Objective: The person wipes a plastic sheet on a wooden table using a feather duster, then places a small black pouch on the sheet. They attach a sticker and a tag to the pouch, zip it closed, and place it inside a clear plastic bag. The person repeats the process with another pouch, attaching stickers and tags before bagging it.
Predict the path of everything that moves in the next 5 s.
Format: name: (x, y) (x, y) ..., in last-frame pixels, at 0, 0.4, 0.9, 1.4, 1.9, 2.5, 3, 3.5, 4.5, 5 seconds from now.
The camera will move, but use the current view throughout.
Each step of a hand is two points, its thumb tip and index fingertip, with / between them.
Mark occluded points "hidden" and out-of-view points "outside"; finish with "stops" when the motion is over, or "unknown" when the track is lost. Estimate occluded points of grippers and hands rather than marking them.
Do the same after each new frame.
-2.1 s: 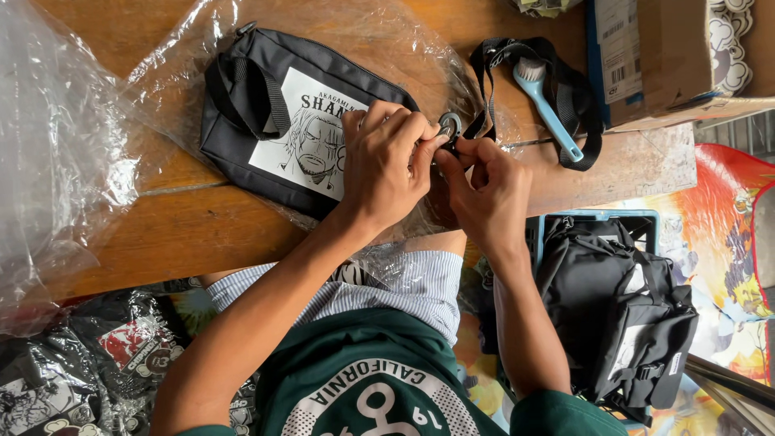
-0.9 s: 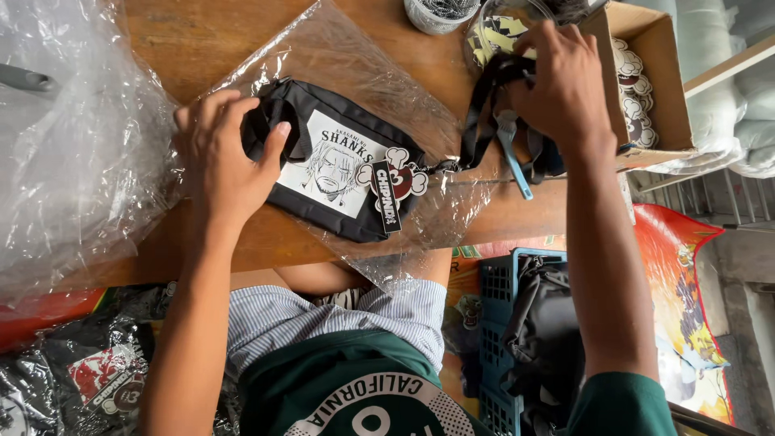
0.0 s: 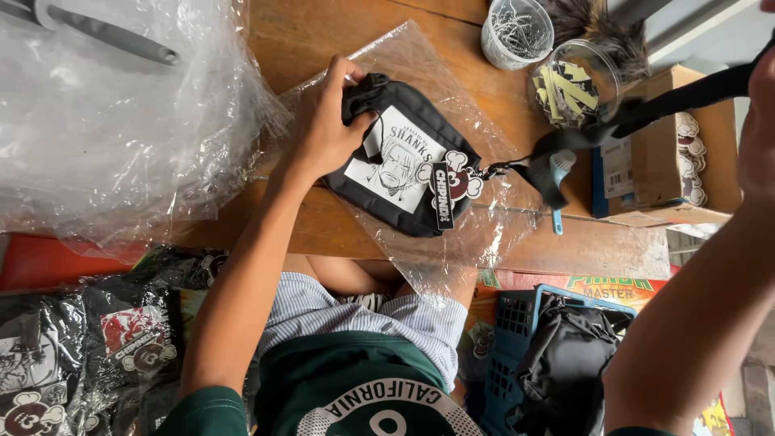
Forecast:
black pouch with Shanks print: (397, 157) (445, 155) (427, 148) (427, 147) (427, 152) (431, 149) (428, 150) (419, 137) (438, 128) (475, 135)
black shoulder strap: (630, 119) (526, 103) (474, 113) (471, 122) (478, 126) (481, 117) (466, 175) (478, 195) (529, 139) (525, 178)
left hand: (367, 114)/(358, 84) (398, 123)/(431, 72) (402, 98)/(405, 65) (400, 100)/(411, 65) (391, 109)/(400, 72) (384, 118)/(421, 62) (375, 122)/(413, 61) (370, 111)/(407, 46) (377, 188)/(375, 168) (443, 231)/(463, 187)
right hand: (729, 72)/(749, 14) (508, 94)/(552, 11) (430, 84)/(445, 58) (440, 83)/(442, 63) (428, 96)/(439, 83) (435, 90)/(443, 75) (419, 91)/(443, 100) (457, 80)/(457, 61) (522, 151)/(537, 138) (518, 187)/(525, 181)

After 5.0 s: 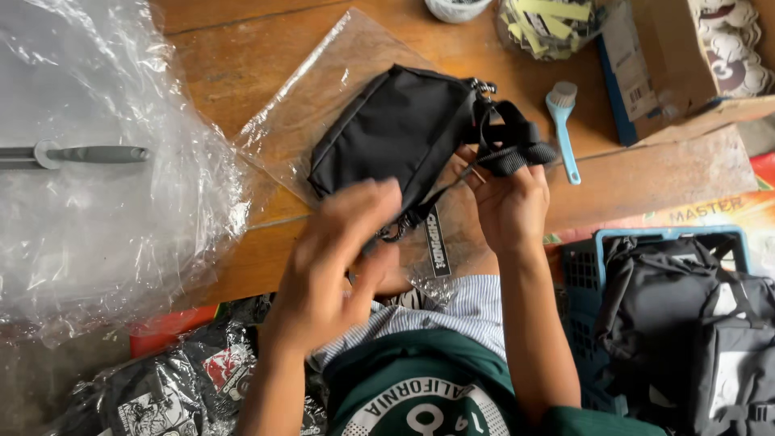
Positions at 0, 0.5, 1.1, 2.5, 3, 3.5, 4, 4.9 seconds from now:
black pouch with Shanks print: (390, 139) (396, 141) (378, 143) (380, 155) (372, 167) (384, 172) (371, 159) (398, 181)
black shoulder strap: (509, 139) (479, 140) (460, 141) hidden hidden hidden hidden hidden
left hand: (393, 248)/(396, 198) (424, 142)/(428, 140) (298, 78)/(301, 75) (324, 86)/(324, 85) (324, 91)/(326, 90) (343, 107)/(347, 101) (318, 93)/(321, 90) (386, 152)/(397, 131)
right hand: (506, 150)/(512, 141) (443, 141)/(484, 125) (440, 133)/(478, 118) (377, 257)/(366, 200) (389, 259)/(354, 249) (366, 173)/(361, 171) (396, 205)/(376, 197) (371, 216)/(385, 168)

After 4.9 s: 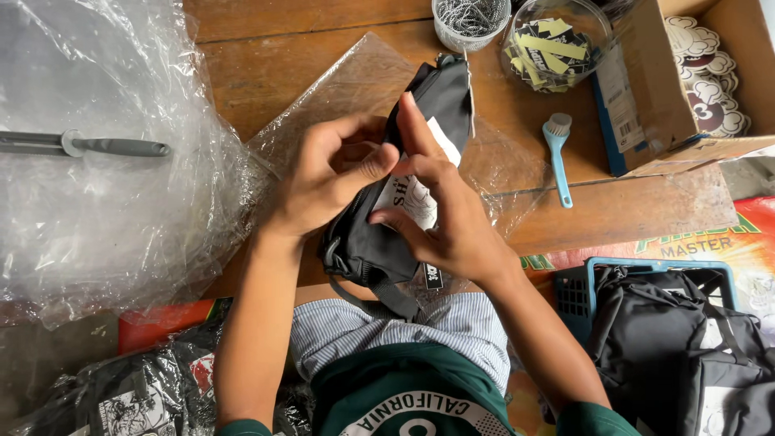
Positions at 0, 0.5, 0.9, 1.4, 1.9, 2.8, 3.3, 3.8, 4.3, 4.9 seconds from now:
black pouch with Shanks print: (402, 182) (384, 160) (374, 146) (402, 238) (416, 193) (490, 165) (469, 155) (544, 142) (572, 182) (475, 274)
black CHIPINOX sticker: (432, 271) (431, 251) (453, 224) (426, 215) (428, 192) (539, 169) (512, 160) (583, 164) (615, 211) (519, 280)
clear plastic bag: (394, 165) (394, 165) (394, 165) (394, 165) (394, 165) (363, 150) (351, 145) (361, 148) (365, 155) (351, 135)
left hand: (393, 156)/(404, 140) (323, 131)/(333, 144) (313, 118)/(328, 137) (431, 194)/(416, 202) (412, 230)/(398, 209) (330, 164)/(319, 150) (419, 258)/(407, 236) (407, 240)/(401, 237) (387, 234)/(409, 226) (381, 169)/(378, 175)
right hand: (375, 215)/(391, 170) (425, 263)/(443, 233) (456, 242)/(462, 235) (428, 225)/(441, 217) (446, 202)/(464, 175) (522, 174)/(532, 190) (502, 166)/(511, 184) (576, 164)/(578, 189) (612, 224)/(616, 213) (510, 292)/(515, 286)

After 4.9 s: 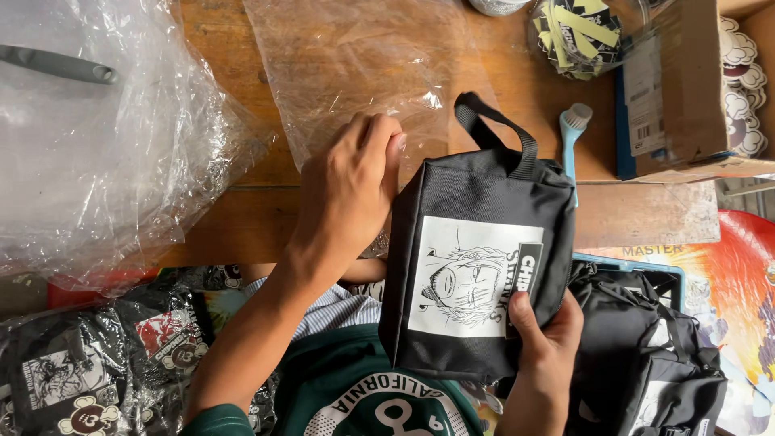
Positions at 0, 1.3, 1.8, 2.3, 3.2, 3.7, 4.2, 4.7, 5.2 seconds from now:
black pouch with Shanks print: (478, 266) (433, 284) (452, 248) (445, 235) (443, 225) (437, 210) (430, 219) (409, 216) (405, 212)
black CHIPINOX sticker: (526, 279) (480, 277) (501, 256) (493, 249) (483, 250) (471, 239) (458, 250) (433, 258) (426, 244)
clear plastic bag: (369, 91) (370, 89) (371, 83) (364, 83) (370, 91) (370, 84) (371, 82) (384, 63) (384, 63)
left hand: (399, 138)/(393, 144) (414, 164)/(400, 166) (345, 199)/(357, 176) (355, 230)/(356, 205) (344, 234)/(328, 204) (340, 237)/(331, 214) (369, 266)/(339, 231) (328, 247)/(348, 239) (346, 258)/(347, 236)
right hand: (516, 291)/(518, 284) (476, 285)/(472, 269) (494, 264)/(494, 249) (490, 243)/(487, 242) (487, 251)/(495, 233) (472, 237)/(480, 226) (458, 253)/(481, 224) (436, 257)/(451, 228) (429, 238)/(443, 209)

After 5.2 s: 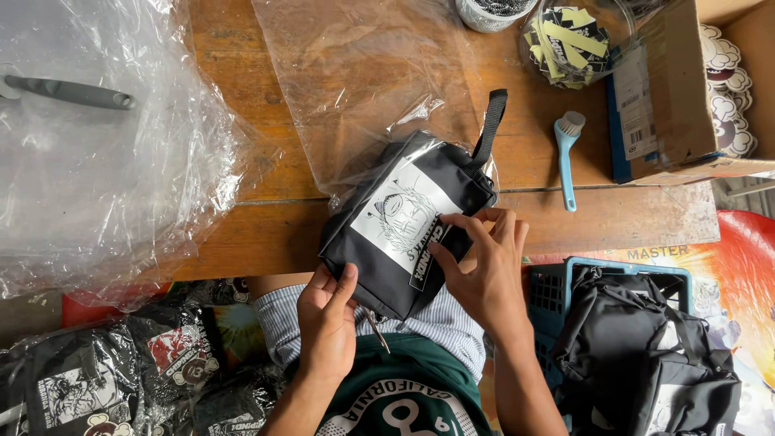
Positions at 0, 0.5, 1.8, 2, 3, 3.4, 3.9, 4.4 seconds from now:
black pouch with Shanks print: (407, 223) (403, 220) (407, 222) (406, 223) (408, 247) (420, 260) (420, 309) (423, 311)
black CHIPINOX sticker: (427, 253) (418, 223) (523, 136) stops
clear plastic bag: (369, 85) (369, 85) (369, 85) (369, 85) (369, 85) (369, 85) (402, 102) (404, 105)
left hand: (351, 269)/(352, 248) (351, 268)/(352, 251) (349, 271)/(349, 260) (349, 269)/(349, 253) (346, 277)/(349, 254) (327, 255)/(309, 240) (404, 231)/(395, 195) (433, 176)/(444, 188)
right hand: (431, 248)/(444, 220) (420, 215)/(430, 182) (459, 165)/(496, 103) (462, 182)/(481, 124) (449, 291)/(452, 225) (493, 276)/(468, 252) (493, 331)/(471, 300) (501, 330)/(478, 306)

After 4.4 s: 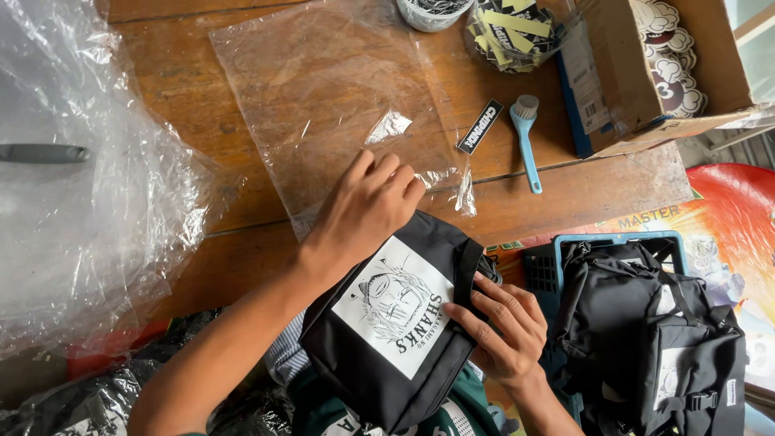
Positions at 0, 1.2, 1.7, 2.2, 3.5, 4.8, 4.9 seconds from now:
black pouch with Shanks print: (394, 317) (415, 268) (413, 259) (381, 249) (367, 233) (349, 205) (350, 202)
left hand: (390, 182)/(401, 193) (331, 236)/(323, 229) (309, 244)/(312, 242) (404, 345)/(377, 282) (383, 275)/(411, 263) (388, 249)/(386, 245) (385, 245)/(383, 240)
right hand: (471, 326)/(448, 304) (481, 296)/(451, 280) (483, 285)/(453, 272) (438, 292)/(409, 276) (484, 223)/(468, 216) (450, 203)/(442, 204) (449, 202)/(442, 200)

